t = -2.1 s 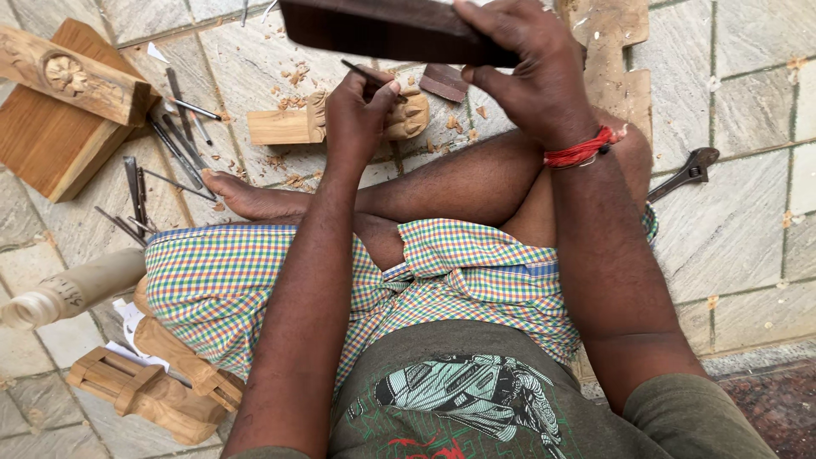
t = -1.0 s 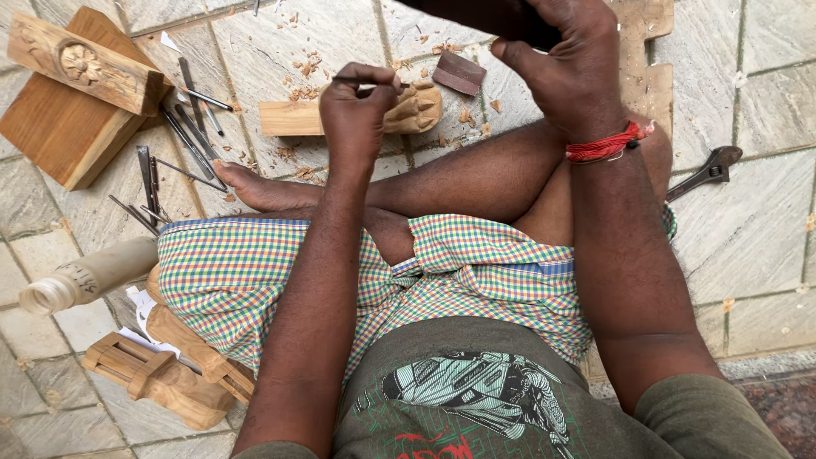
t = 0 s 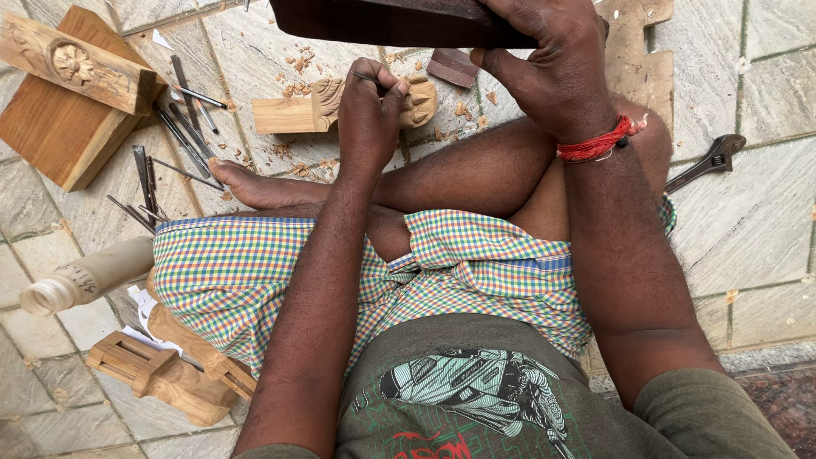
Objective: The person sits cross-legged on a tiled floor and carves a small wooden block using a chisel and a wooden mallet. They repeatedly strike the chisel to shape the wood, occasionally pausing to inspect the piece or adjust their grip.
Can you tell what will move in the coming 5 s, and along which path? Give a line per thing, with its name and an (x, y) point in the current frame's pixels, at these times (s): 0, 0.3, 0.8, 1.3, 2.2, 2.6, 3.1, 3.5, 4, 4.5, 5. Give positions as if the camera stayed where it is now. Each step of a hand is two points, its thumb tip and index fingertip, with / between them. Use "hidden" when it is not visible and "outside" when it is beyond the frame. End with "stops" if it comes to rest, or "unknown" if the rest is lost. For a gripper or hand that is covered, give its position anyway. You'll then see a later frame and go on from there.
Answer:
dark wooden mallet: (421, 19) (418, 35) (409, 45) (416, 46) (417, 46) (427, 48) (408, 33) (410, 38) (423, 53) stops
right hand: (478, 53)/(481, 2) (470, 54)/(452, 11) (454, 57)/(438, 20) (448, 54)/(431, 25) (453, 53)/(436, 24) (466, 45)/(440, 23) (473, 53)/(456, 8) (466, 56)/(452, 14) (466, 52)/(447, 29) (462, 55)/(445, 27) (470, 54)/(447, 29)

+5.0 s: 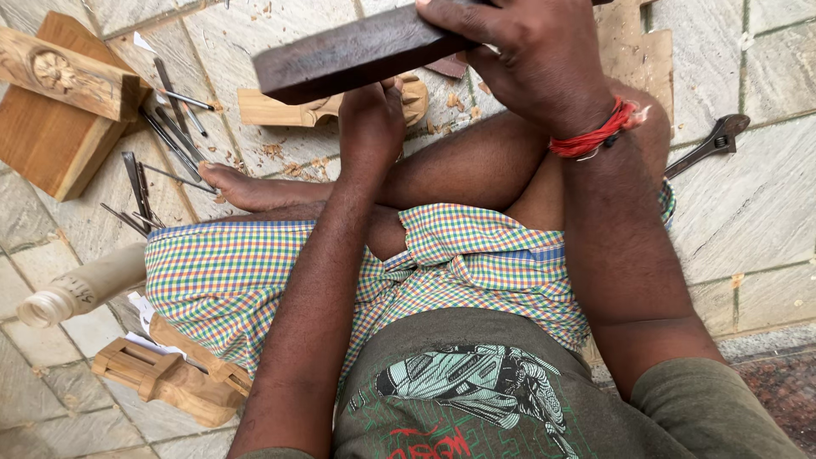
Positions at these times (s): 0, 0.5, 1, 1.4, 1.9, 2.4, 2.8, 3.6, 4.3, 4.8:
dark wooden mallet: (408, 41) (413, 45) (418, 51) (416, 57) (418, 6) (412, 16) (413, 52) (427, 2) (542, 2) (463, 17)
thin metal chisel: hidden hidden hidden hidden (348, 73) (366, 80) hidden hidden (329, 87) (340, 107)
small carved wooden block: (325, 110) (325, 110) (325, 110) (325, 110) (325, 110) (325, 110) (325, 110) (321, 98) (320, 98) (323, 92)
left hand: (395, 86)/(387, 88) (395, 88)/(385, 86) (396, 88)/(385, 89) (397, 94)/(385, 96) (382, 67)/(371, 76) (395, 79)/(379, 80) (394, 92)/(381, 82) (388, 86)/(388, 88) (359, 82)/(352, 79) (374, 93)/(363, 95)
right hand: (460, 45)/(433, 20) (462, 37)/(440, 19) (459, 40)/(444, 22) (455, 56)/(439, 26) (474, 31)/(476, 2) (473, 35)/(476, 3) (451, 62)/(436, 19) (482, 27)/outside (510, 6)/outside unknown

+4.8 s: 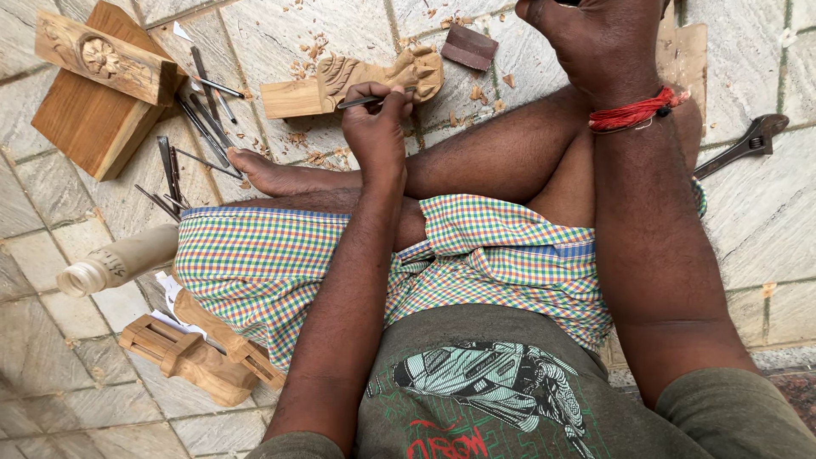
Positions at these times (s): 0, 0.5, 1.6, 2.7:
dark wooden mallet: (494, 10) (412, 25) (411, 54) (418, 58)
thin metal chisel: (365, 101) (372, 94) (390, 98) hidden

